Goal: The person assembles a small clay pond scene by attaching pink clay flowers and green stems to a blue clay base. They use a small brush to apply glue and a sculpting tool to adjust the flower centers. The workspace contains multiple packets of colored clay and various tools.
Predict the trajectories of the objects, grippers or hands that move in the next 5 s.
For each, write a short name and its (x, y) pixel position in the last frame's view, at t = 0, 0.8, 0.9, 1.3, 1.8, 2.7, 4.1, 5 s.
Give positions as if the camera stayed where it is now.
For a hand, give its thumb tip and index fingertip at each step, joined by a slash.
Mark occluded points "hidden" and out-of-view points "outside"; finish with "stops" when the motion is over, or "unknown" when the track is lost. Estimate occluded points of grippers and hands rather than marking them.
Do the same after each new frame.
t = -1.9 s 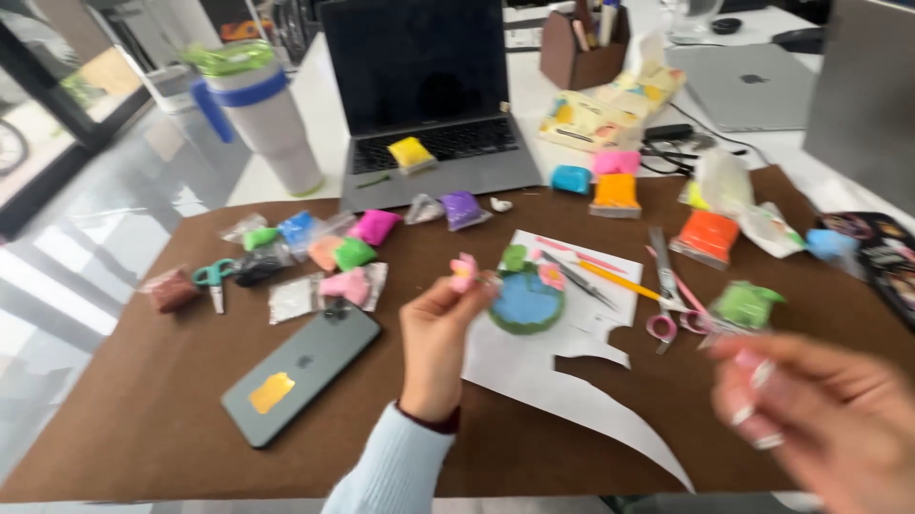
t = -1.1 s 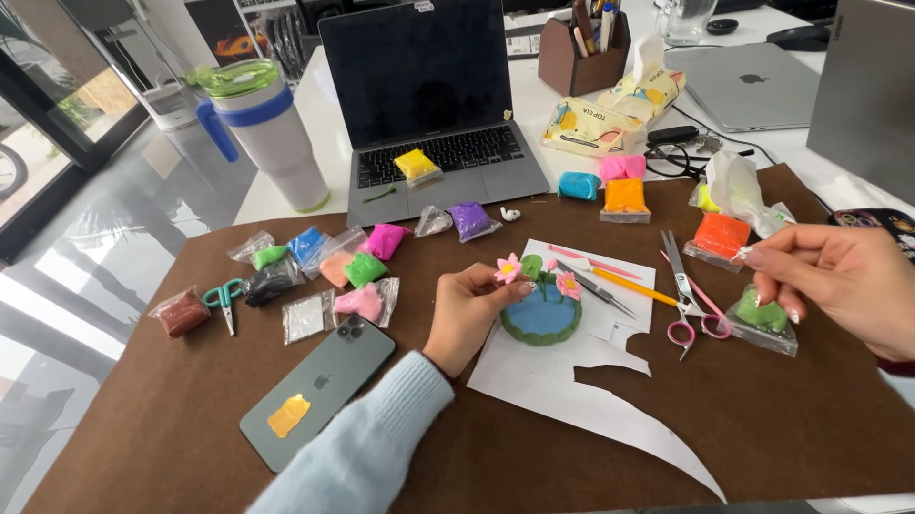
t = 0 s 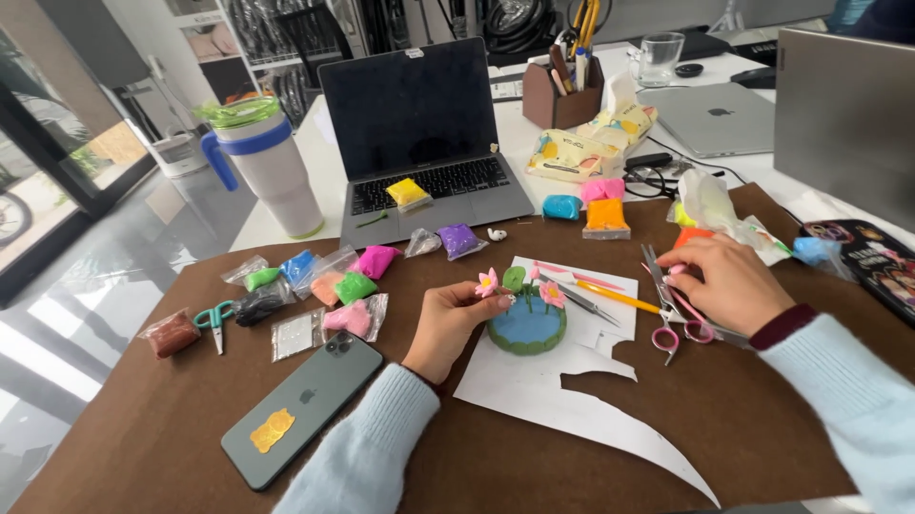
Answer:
thin green clay stem: (373, 220) (373, 220) (373, 220) (369, 224) (392, 179) hidden (543, 259) (516, 278)
left hand: (510, 301)/(510, 294) (504, 299)/(503, 293) (502, 298)/(499, 290) (496, 288)/(493, 281) (505, 294)/(505, 289) (516, 299)/(509, 295) stops
right hand: (673, 275)/(661, 267) (433, 202)/(424, 192) (398, 209)/(390, 201) (381, 217)/(376, 215) (398, 179)/(398, 175) (527, 274)/(513, 262) (557, 250)/(550, 247) (495, 270)/(498, 265)

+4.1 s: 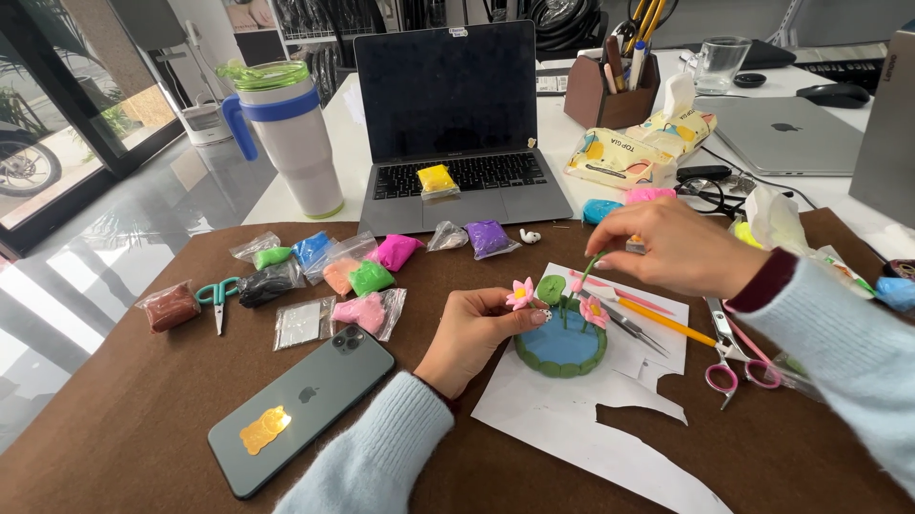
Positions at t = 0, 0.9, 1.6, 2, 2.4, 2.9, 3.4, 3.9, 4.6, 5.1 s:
thin green clay stem: (588, 271) (559, 291) (569, 283) (566, 285) (565, 286) (567, 284) stops
right hand: (604, 263)/(596, 258) (536, 279)/(539, 274) (575, 272)/(570, 268) (573, 279)/(565, 276) (573, 288)/(565, 283) (575, 281)/(565, 281) stops

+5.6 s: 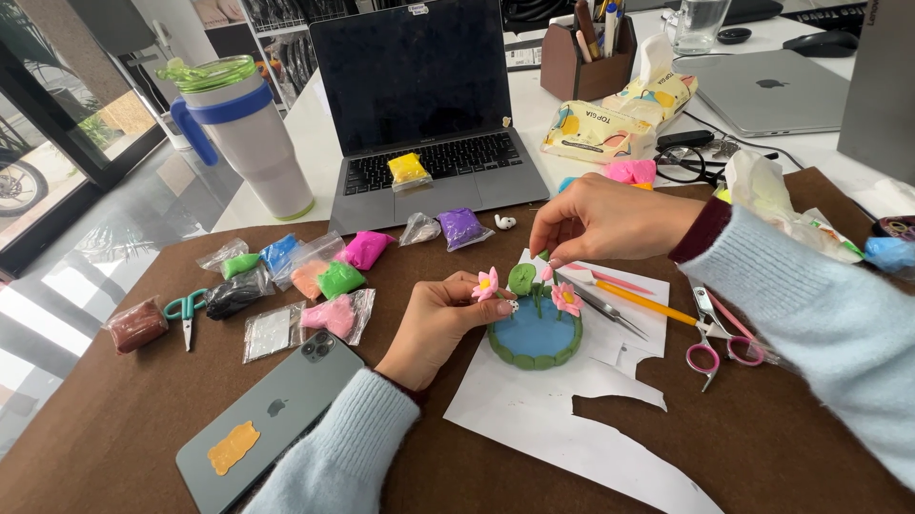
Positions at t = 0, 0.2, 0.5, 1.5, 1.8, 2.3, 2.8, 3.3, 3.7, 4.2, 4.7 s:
thin green clay stem: (543, 270) (544, 270) (546, 269) (550, 269) (551, 270) (552, 269) (553, 269) (554, 269) (557, 261) (560, 259) (565, 262)
left hand: (518, 305)/(513, 298) (519, 306)/(512, 298) (519, 309)/(514, 299) (520, 314)/(514, 304) (519, 313)/(513, 305) (520, 316)/(515, 305) (520, 320)/(513, 307) (521, 319)/(511, 307) (488, 330)/(486, 286) (493, 295)/(500, 281) (494, 288)/(497, 292)
right hand: (554, 266)/(544, 266) (554, 266)/(544, 264) (553, 266)/(543, 266) (554, 266)/(544, 265) (553, 267)/(542, 265) (554, 267)/(543, 266) (554, 264)/(543, 262) (554, 264)/(543, 262) (558, 258)/(548, 255) (560, 258)/(550, 254) (567, 257)/(561, 250)

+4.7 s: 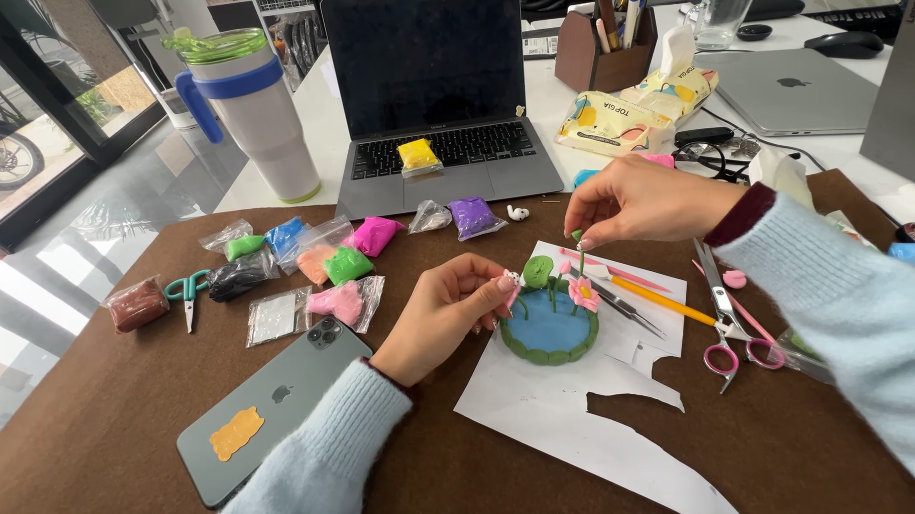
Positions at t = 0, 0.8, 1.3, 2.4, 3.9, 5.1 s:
thin green clay stem: (582, 256) hidden hidden hidden (561, 263) (561, 263)
left hand: (510, 279)/(511, 283) (504, 276)/(514, 287) (504, 275)/(512, 288) (492, 267)/(508, 289) (492, 285)/(497, 289) (484, 279)/(505, 291)
right hand: (585, 250)/(578, 243) (524, 318)/(530, 298) (514, 308)/(525, 305) (511, 311)/(519, 309) (563, 234)/(550, 240) (661, 132)/(644, 127)

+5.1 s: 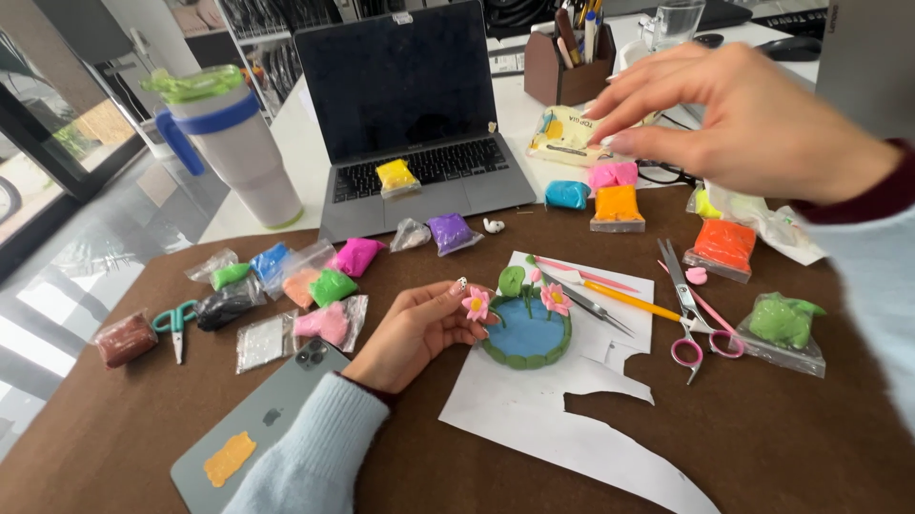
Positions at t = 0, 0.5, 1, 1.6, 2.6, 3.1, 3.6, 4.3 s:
left hand: (464, 290)/(484, 301) (444, 274)/(483, 298) (457, 294)/(482, 306) (457, 295)/(482, 302) (466, 295)/(485, 306) (466, 297)/(484, 310) (460, 296)/(485, 307) (458, 293)/(483, 302)
right hand: (609, 147)/(594, 143) (792, 261)/(771, 254) (744, 281)/(715, 271) (825, 232)/(798, 228) (551, 219)/(549, 226) (574, 80)/(554, 87) (905, 255)/(897, 230) (789, 242)/(802, 237)

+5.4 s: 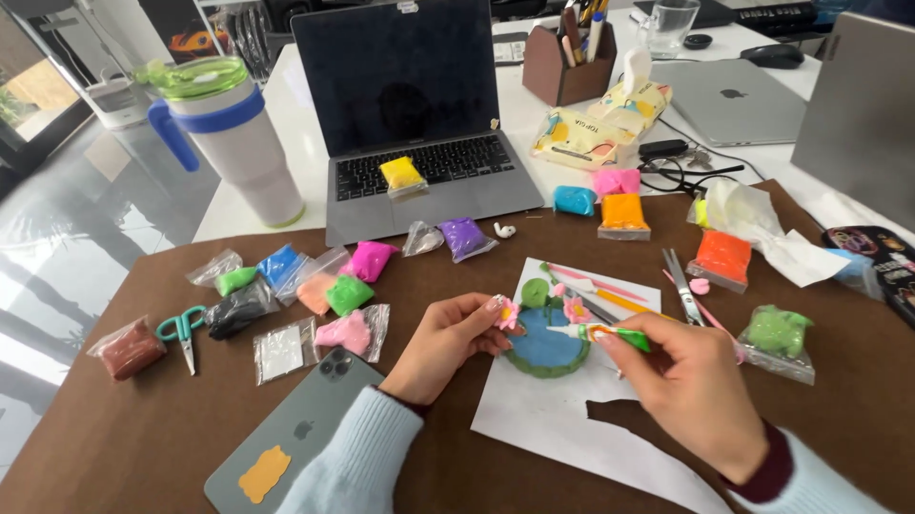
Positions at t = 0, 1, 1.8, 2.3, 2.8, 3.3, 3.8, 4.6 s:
small green and white glue tube: (606, 334) (555, 342) stops
right hand: (604, 343)/(609, 349) (568, 349)/(573, 349) (568, 348)/(575, 348) (573, 346)/(578, 345) (569, 345)/(576, 345) (571, 344)/(576, 346) (575, 342)/(582, 347) (570, 344)/(575, 344)

